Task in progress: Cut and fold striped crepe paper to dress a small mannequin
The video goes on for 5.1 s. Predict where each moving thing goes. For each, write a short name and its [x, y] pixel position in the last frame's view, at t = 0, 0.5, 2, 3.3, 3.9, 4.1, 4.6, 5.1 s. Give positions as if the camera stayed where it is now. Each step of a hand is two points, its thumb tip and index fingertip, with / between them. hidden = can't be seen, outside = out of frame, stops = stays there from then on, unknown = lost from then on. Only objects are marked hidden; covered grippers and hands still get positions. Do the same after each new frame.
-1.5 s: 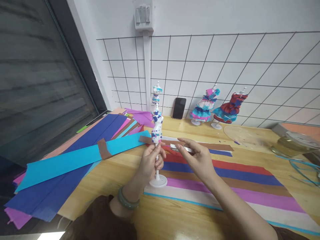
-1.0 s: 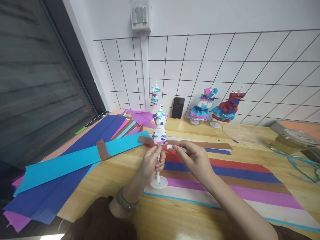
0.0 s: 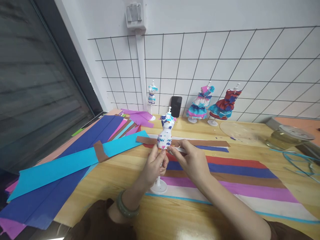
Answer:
roll of white double-sided tape: [178, 151] [178, 152] [177, 153] [176, 155] [176, 158] [176, 159] [177, 162] [177, 165]
left hand: [167, 150]/[168, 145] [167, 150]/[169, 145] [161, 147]/[165, 151] [160, 146]/[162, 155] [160, 147]/[164, 155] [159, 147]/[161, 163] [160, 147]/[160, 165] [159, 148]/[161, 166]
right hand: [171, 149]/[175, 148] [171, 149]/[175, 148] [171, 150]/[172, 144] [171, 149]/[171, 151] [172, 149]/[172, 153] [172, 149]/[171, 153] [172, 149]/[174, 154] [170, 149]/[170, 154]

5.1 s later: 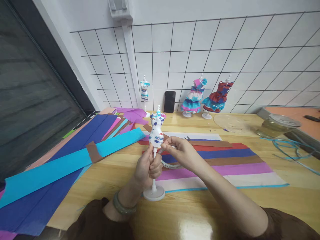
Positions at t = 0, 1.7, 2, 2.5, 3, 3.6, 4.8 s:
left hand: [152, 145]/[154, 163] [162, 150]/[160, 139] [159, 150]/[159, 139] [157, 149]/[157, 138] unknown
right hand: [163, 145]/[164, 150] [166, 146]/[165, 151] [166, 147]/[166, 153] [163, 151]/[164, 155] [166, 146]/[168, 155] [165, 146]/[165, 153] [165, 148]/[166, 158]

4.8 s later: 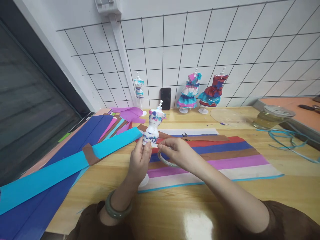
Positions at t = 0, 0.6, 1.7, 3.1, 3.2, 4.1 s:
small white mannequin with paper scraps on a stand: [150, 139] [151, 138] hidden [153, 143] [154, 145] [156, 147]
left hand: [150, 143]/[152, 141] [150, 142]/[151, 134] unknown
right hand: [160, 146]/[162, 156] [159, 145]/[157, 153] [160, 147]/[159, 154] [158, 149]/[154, 152] [160, 151]/[153, 151] [161, 154]/[152, 151]

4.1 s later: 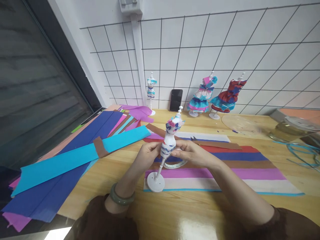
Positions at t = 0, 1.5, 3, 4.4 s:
small white mannequin with paper scraps on a stand: [167, 147] [167, 138] [164, 136] [163, 134]
roll of white double-sided tape: [175, 161] [177, 157] [174, 154] [173, 151]
left hand: [164, 145]/[167, 152] [151, 136]/[153, 142] [165, 147]/[162, 145] [161, 143]/[160, 144]
right hand: [173, 154]/[163, 151] [171, 143]/[167, 141] [169, 143]/[165, 141] [170, 144]/[165, 132]

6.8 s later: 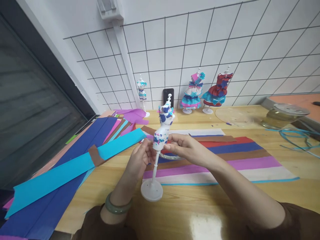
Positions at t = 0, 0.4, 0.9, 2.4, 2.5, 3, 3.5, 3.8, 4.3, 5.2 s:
small white mannequin with paper scraps on a stand: [160, 141] [161, 137] [161, 139] [153, 138] [152, 138] [146, 136] [149, 138] stops
roll of white double-sided tape: [170, 154] [172, 151] [170, 155] [166, 160] [166, 158] [163, 158] [158, 165] [158, 165] [155, 166] [155, 167]
black and yellow-green thread snips: [194, 136] [194, 136] [194, 136] [194, 136] [194, 136] [194, 136] [194, 136] [194, 136] [193, 135] [201, 119]
left hand: [147, 140]/[155, 144] [144, 139]/[144, 147] [172, 167]/[175, 170] [150, 144]/[151, 133] [150, 144]/[151, 133] [150, 144]/[149, 138] [153, 148]/[147, 131] [155, 150]/[145, 129] [156, 151]/[147, 130] [156, 151]/[150, 132]
right hand: [166, 146]/[161, 147] [164, 143]/[163, 147] [163, 143]/[165, 149] [154, 153]/[155, 160] [155, 154]/[156, 161] [155, 158]/[163, 165] [152, 167]/[163, 174] [156, 168]/[164, 176] [192, 133]/[196, 137] [205, 115]/[205, 116]

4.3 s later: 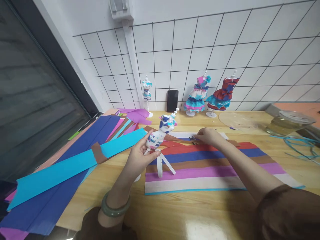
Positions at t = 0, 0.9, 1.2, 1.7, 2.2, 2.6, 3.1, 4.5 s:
small white mannequin with paper scraps on a stand: [154, 141] [154, 141] [154, 142] [161, 147] [166, 152] [169, 154] [169, 154] [154, 143]
roll of white double-sided tape: [159, 166] [159, 167] [160, 167] [162, 171] [165, 175] [166, 176] [165, 176] [164, 173]
black and yellow-green thread snips: [196, 138] [206, 122] [191, 153] [178, 156] [178, 161] [177, 163] [177, 164] [207, 136]
left hand: [161, 151]/[152, 130] [161, 152]/[155, 132] [161, 153]/[156, 135] [167, 160]/[163, 137] [172, 167]/[169, 141] [173, 169]/[171, 142] [175, 169]/[171, 142] [164, 157]/[160, 144]
right hand: [195, 136]/[199, 140] [211, 118]/[210, 120] [185, 143]/[184, 150] [182, 160]/[181, 170] [183, 163]/[196, 169] [182, 165]/[184, 174] [183, 167]/[186, 175] [174, 161]/[168, 149]

